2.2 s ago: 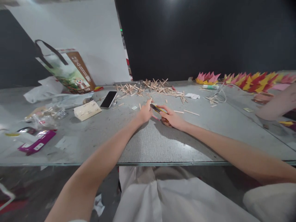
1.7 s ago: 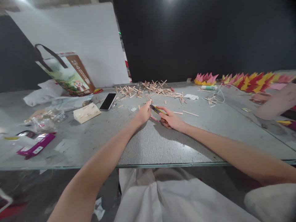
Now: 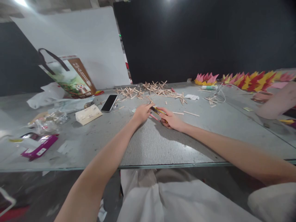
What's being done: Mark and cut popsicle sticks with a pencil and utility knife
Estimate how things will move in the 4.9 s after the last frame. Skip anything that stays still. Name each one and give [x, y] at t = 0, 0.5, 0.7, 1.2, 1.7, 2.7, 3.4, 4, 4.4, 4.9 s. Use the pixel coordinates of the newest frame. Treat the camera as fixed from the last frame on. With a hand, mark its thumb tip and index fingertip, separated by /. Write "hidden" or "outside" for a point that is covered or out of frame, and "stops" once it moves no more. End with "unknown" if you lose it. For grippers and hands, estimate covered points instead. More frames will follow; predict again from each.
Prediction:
yellow and black utility knife: [157, 110] [156, 110] [155, 109] [155, 109] [155, 109] [155, 108] [169, 102] [168, 103] stops
wooden popsicle stick: [151, 105] [151, 105] [150, 104] [150, 104] [150, 104] [150, 103] [144, 102] [147, 105] [147, 103] [149, 104]
left hand: [149, 110]/[155, 105] [149, 109]/[154, 101] [148, 108]/[153, 100] [147, 108]/[153, 100] [148, 108]/[153, 100] [150, 107]/[153, 101] [148, 105]/[145, 104] [151, 102]/[150, 104] [152, 98]/[151, 101] [155, 100]/[153, 104]
right hand: [159, 114]/[155, 109] [158, 113]/[155, 107] [158, 113]/[155, 107] [158, 113]/[154, 107] [157, 113]/[153, 107] [156, 112]/[154, 106] [166, 106]/[168, 102] [166, 106]/[168, 105] stops

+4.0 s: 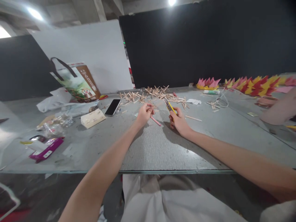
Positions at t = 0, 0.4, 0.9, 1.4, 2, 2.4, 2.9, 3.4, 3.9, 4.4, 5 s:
yellow and black utility knife: [170, 107] [170, 108] [170, 109] [172, 105] [177, 115] [177, 116] [175, 118] [175, 119] [174, 119] [168, 120] [167, 121]
wooden popsicle stick: [149, 109] [149, 107] [152, 109] [162, 115] [164, 125] [166, 127] [165, 126] [164, 126] [164, 126] [167, 127] [166, 127]
left hand: [153, 107]/[152, 108] [155, 103]/[153, 105] [157, 104]/[155, 109] [159, 113]/[157, 115] [162, 124]/[160, 125] stops
right hand: [168, 110]/[170, 109] [168, 111]/[170, 110] [168, 111]/[169, 111] [170, 108]/[174, 109] [177, 117]/[177, 118] [175, 119]/[173, 118] [173, 120]/[172, 121] [174, 121]/[173, 122] [174, 121]/[171, 122] [170, 121]/[172, 125] [169, 119]/[173, 122]

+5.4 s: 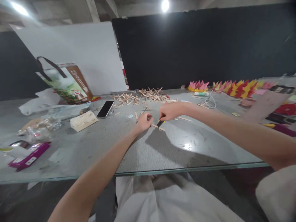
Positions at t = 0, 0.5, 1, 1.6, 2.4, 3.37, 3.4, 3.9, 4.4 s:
yellow and black utility knife: [161, 121] [162, 113] [159, 115] [160, 117] [160, 118] [158, 115] [158, 115] [158, 116] [162, 113]
wooden popsicle stick: [158, 128] [150, 111] [148, 110] [149, 112] [149, 113] [149, 115] [149, 115] [151, 116] [155, 118]
left hand: [152, 119]/[151, 118] [147, 116]/[148, 109] [151, 117]/[151, 110] [151, 119]/[153, 113] [151, 121]/[153, 110] [153, 121]/[152, 112] [153, 121]/[152, 112] [154, 122]/[153, 114] [155, 123]/[155, 111]
right hand: [163, 121]/[165, 124] [163, 114]/[161, 105] [162, 117]/[156, 111] [162, 119]/[156, 114] [162, 122]/[156, 118] [163, 119]/[157, 118] [162, 119]/[156, 118] [162, 119]/[158, 119] [166, 115]/[161, 116]

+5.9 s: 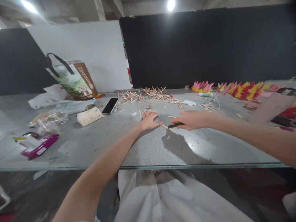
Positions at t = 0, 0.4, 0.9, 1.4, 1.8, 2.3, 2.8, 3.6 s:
yellow and black utility knife: [175, 125] [176, 129] [171, 122] [173, 109] [166, 113] [165, 115] [164, 113] [162, 114]
wooden popsicle stick: [168, 128] [169, 128] [168, 128] [161, 117] [155, 108] [155, 109] [155, 111] [154, 113]
right hand: [178, 127]/[175, 127] [181, 132]/[176, 131] [175, 124]/[171, 125] [175, 113]/[169, 109] [167, 116]/[162, 110] [166, 118]/[162, 113] [165, 117]/[161, 114] [164, 118]/[160, 115]

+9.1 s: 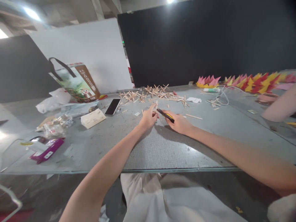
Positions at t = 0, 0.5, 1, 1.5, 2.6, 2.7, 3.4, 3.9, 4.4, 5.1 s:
yellow and black utility knife: [166, 115] [165, 115] [164, 116] [163, 118] [171, 115] stops
pink pencil: hidden hidden hidden [146, 117] [141, 113] stops
wooden popsicle stick: [156, 108] [156, 108] [156, 108] [141, 106] [166, 109] [166, 109] [166, 109] [168, 109] stops
left hand: [157, 115]/[158, 106] [157, 115]/[157, 103] [157, 114]/[160, 106] [147, 110]/[145, 102] [175, 116]/[167, 114] [175, 116]/[166, 114] [175, 116]/[166, 114] [174, 116]/[166, 114] [173, 116]/[166, 113] [172, 118]/[167, 115]
right hand: [167, 119]/[161, 112] [166, 120]/[161, 112] [166, 120]/[161, 112] [166, 122]/[161, 114] [168, 118]/[166, 114] [168, 119]/[165, 114] [169, 120]/[167, 119] stops

